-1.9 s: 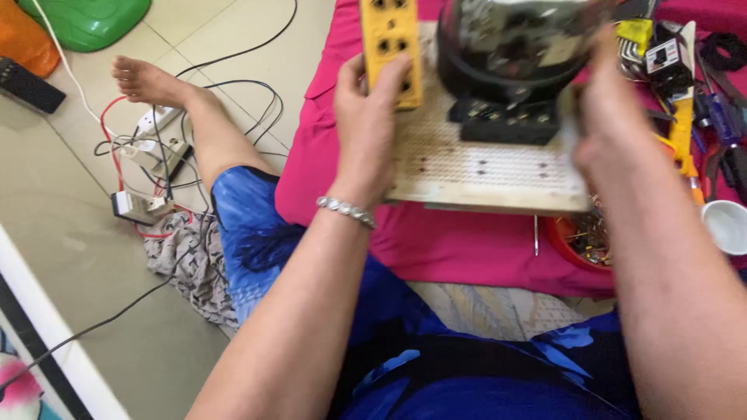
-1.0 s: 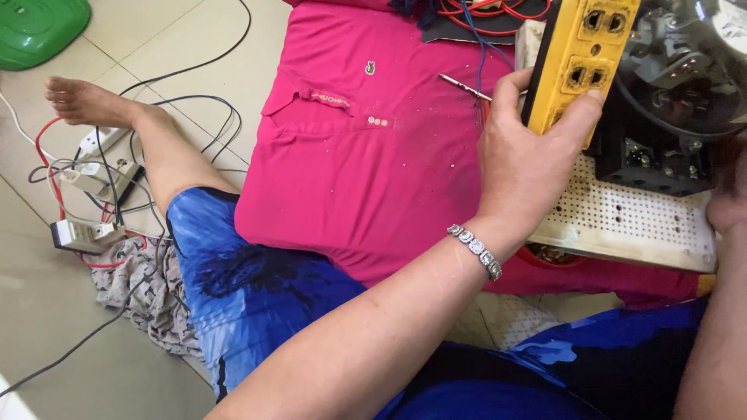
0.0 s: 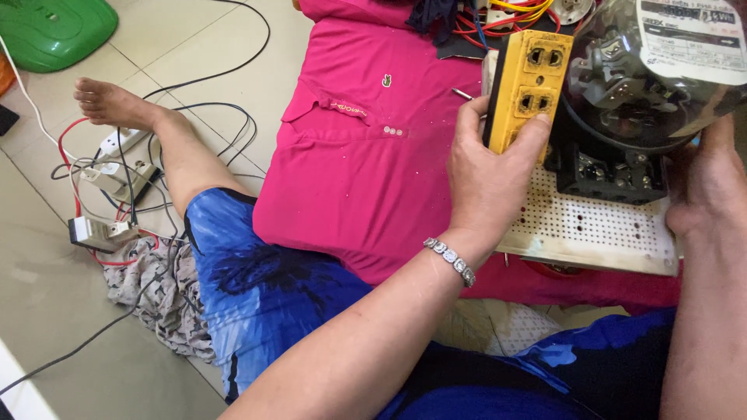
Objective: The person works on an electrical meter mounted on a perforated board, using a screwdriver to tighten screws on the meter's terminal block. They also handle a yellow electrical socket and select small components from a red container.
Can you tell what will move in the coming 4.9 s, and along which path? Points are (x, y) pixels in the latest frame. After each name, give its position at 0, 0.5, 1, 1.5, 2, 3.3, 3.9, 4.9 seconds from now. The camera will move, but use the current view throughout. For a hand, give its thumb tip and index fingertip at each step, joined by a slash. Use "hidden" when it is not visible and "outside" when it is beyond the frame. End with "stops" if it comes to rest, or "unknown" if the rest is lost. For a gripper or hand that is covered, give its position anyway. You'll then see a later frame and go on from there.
electric meter on perforated board: (613, 140) (601, 134) (537, 128) (514, 119) (509, 119) (528, 128) stops
yellow electrical socket: (529, 93) (489, 88) (419, 69) (401, 84) (405, 88) (604, 207) (589, 169) (593, 167)
red container of small parts: (558, 270) (558, 270) (558, 270) (558, 270) (558, 270) (558, 270) (719, 227) (704, 228)
left hand: (537, 124)/(498, 106) (500, 120)/(462, 99) (427, 103)/(398, 72) (409, 106)/(383, 84) (413, 110)/(388, 89) (604, 245)/(567, 204) (590, 197)/(552, 158) (587, 203)/(566, 147)
right hand: (726, 94)/(670, 94) (718, 72)/(642, 93) (654, 85)/(573, 95) (601, 86)/(541, 117) (581, 89)/(548, 133) (663, 222)/(668, 210) (671, 186)/(665, 177) (670, 189)/(668, 185)

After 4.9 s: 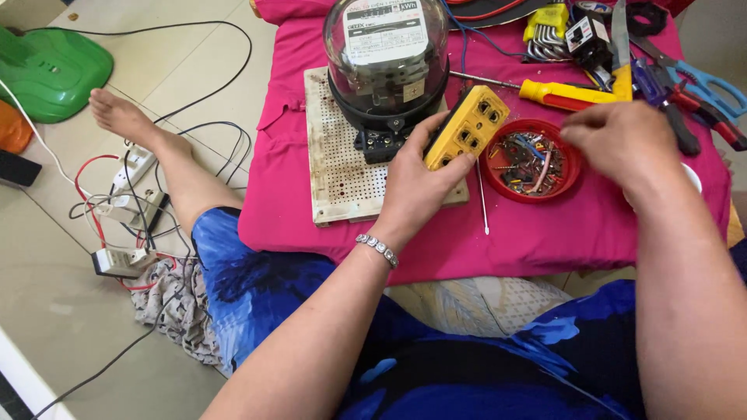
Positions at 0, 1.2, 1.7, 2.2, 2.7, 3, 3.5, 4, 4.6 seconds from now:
red container of small parts: (531, 161) (523, 199) stops
right hand: (565, 134)/(568, 131) (557, 152)/(550, 147) (567, 139)/(572, 134) (557, 119)/(556, 114) (493, 131)/(492, 123) (485, 146)/(486, 125) (489, 135)/(493, 128) (491, 134)/(498, 130) (485, 117)/(500, 155)

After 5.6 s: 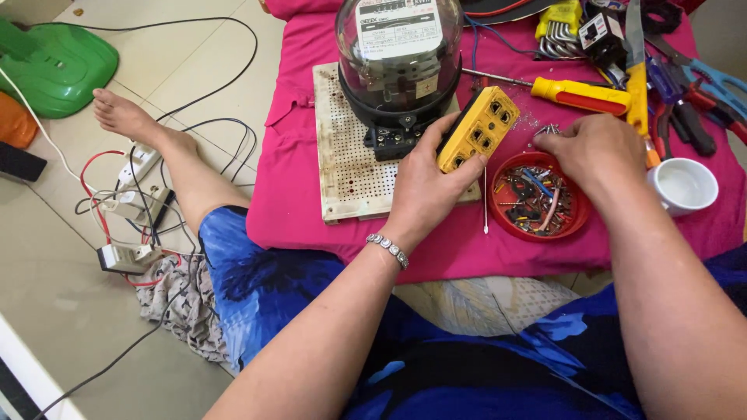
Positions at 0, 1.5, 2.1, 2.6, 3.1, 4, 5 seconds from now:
yellow electrical socket: (479, 129) (478, 130) (480, 131) (480, 127) (456, 116) (436, 139) (326, 142)
red-handled long screwdriver: (486, 181) (486, 181) (486, 181) (486, 181) (486, 181) (537, 44) (517, 234)
left hand: (480, 163)/(456, 118) (480, 177)/(458, 111) (484, 178)/(458, 111) (480, 173)/(457, 107) (471, 158)/(436, 99) (440, 187)/(413, 121) (343, 176)/(305, 133)
right hand: (535, 138)/(568, 154) (488, 158)/(490, 147) (481, 161)/(490, 168) (561, 101)/(567, 80) (496, 129)/(499, 126) (594, 29)/(524, 62) (558, 209)/(542, 212)

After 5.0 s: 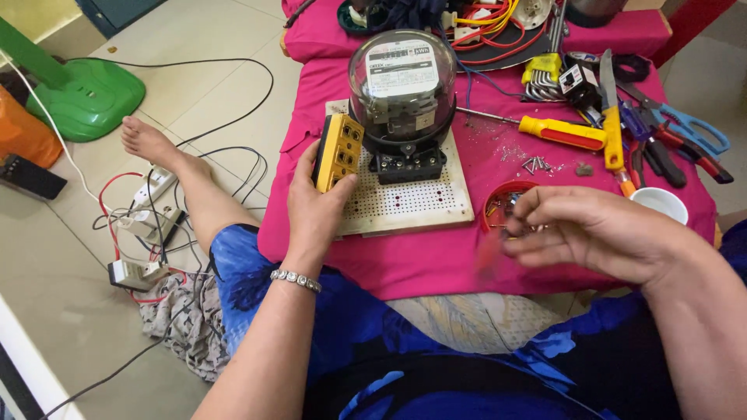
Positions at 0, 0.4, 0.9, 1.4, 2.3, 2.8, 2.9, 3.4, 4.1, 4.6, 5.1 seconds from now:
yellow electrical socket: (338, 153) (338, 150) (339, 147) (337, 146) (335, 145) (325, 151) (325, 150) (326, 151) (329, 152) (327, 152) (322, 151)
red-handled long screwdriver: (500, 233) (444, 252) (480, 204) (506, 119) (430, 186) (421, 175) (420, 174) (421, 178) (425, 186) stops
left hand: (351, 183)/(320, 145) (356, 176)/(318, 137) (351, 176)/(320, 140) (349, 175)/(317, 140) (348, 166)/(320, 141) (338, 172)/(312, 144) (337, 172)/(312, 145) (335, 173)/(311, 142) (338, 175)/(317, 142) (336, 176)/(316, 141) (331, 175)/(312, 140)
right hand: (534, 214)/(521, 217) (452, 243)/(447, 201) (510, 178)/(551, 110) (529, 105)/(530, 63) (450, 222)/(442, 193) (450, 203)/(437, 179) (451, 201)/(438, 179) (450, 200)/(435, 182) (451, 186)/(440, 200) (433, 196)/(435, 195) (433, 208)/(433, 194)

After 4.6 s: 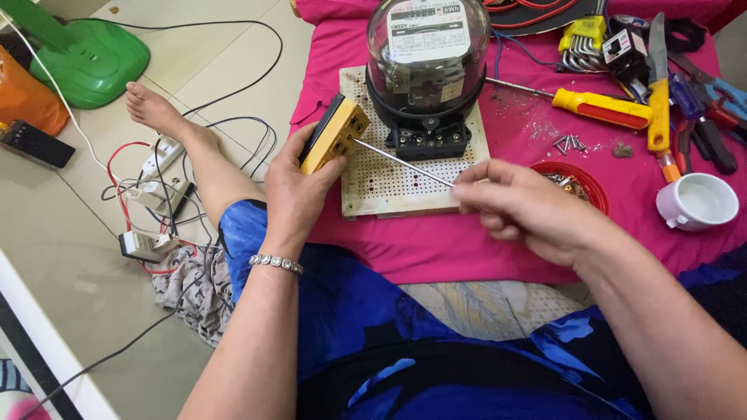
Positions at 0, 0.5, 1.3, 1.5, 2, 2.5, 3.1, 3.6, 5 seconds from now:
red-handled long screwdriver: (444, 182) (443, 183) (447, 202) (446, 203) (442, 196) (440, 196) (423, 198) (426, 199) (422, 208)
left hand: (344, 162)/(321, 123) (339, 162)/(317, 121) (341, 165)/(323, 122) (343, 166)/(325, 121) (344, 158)/(324, 114) (348, 156)/(324, 118) (342, 168)/(308, 121) (342, 171)/(312, 115) (332, 167)/(312, 109)
right hand: (452, 187)/(454, 184) (451, 200)/(452, 184) (457, 189)/(427, 192) (456, 191)/(424, 191) (450, 212)/(431, 192) (450, 184)/(421, 192) (443, 219)/(423, 194) (443, 221)/(426, 196) (422, 220)/(424, 209)

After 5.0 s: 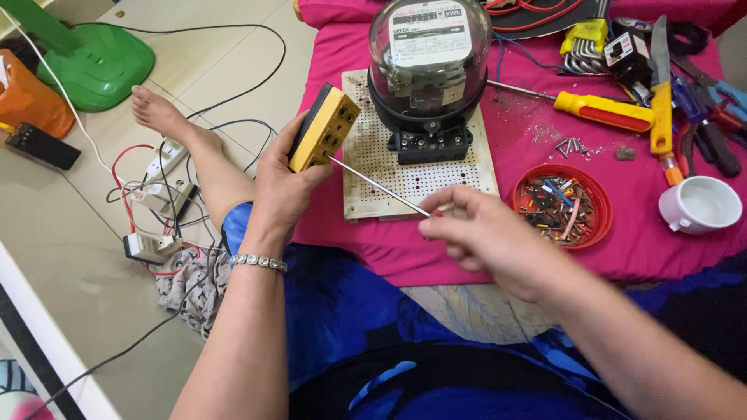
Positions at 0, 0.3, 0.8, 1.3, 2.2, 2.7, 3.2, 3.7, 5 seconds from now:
yellow electrical socket: (324, 128) (326, 128) (330, 127) (325, 122) (351, 126) (438, 113) (517, 105) (525, 56) (525, 56)
red-handled long screwdriver: (420, 210) (423, 211) (423, 210) (420, 206) (454, 221) (581, 164) (616, 149) (612, 152) (624, 141)
left hand: (331, 169)/(312, 111) (331, 171)/(313, 110) (334, 170)/(316, 109) (333, 168)/(311, 105) (350, 172)/(335, 107) (430, 166)/(416, 93) (513, 120)/(514, 124) (525, 76)/(480, 63) (516, 172)/(515, 172)
right hand: (420, 222)/(422, 211) (439, 204)/(423, 212) (442, 204)/(423, 212) (446, 201)/(419, 210) (462, 209)/(427, 218) (593, 168)/(561, 186) (612, 152)/(588, 152) (609, 155)/(592, 155) (612, 147)/(601, 148)

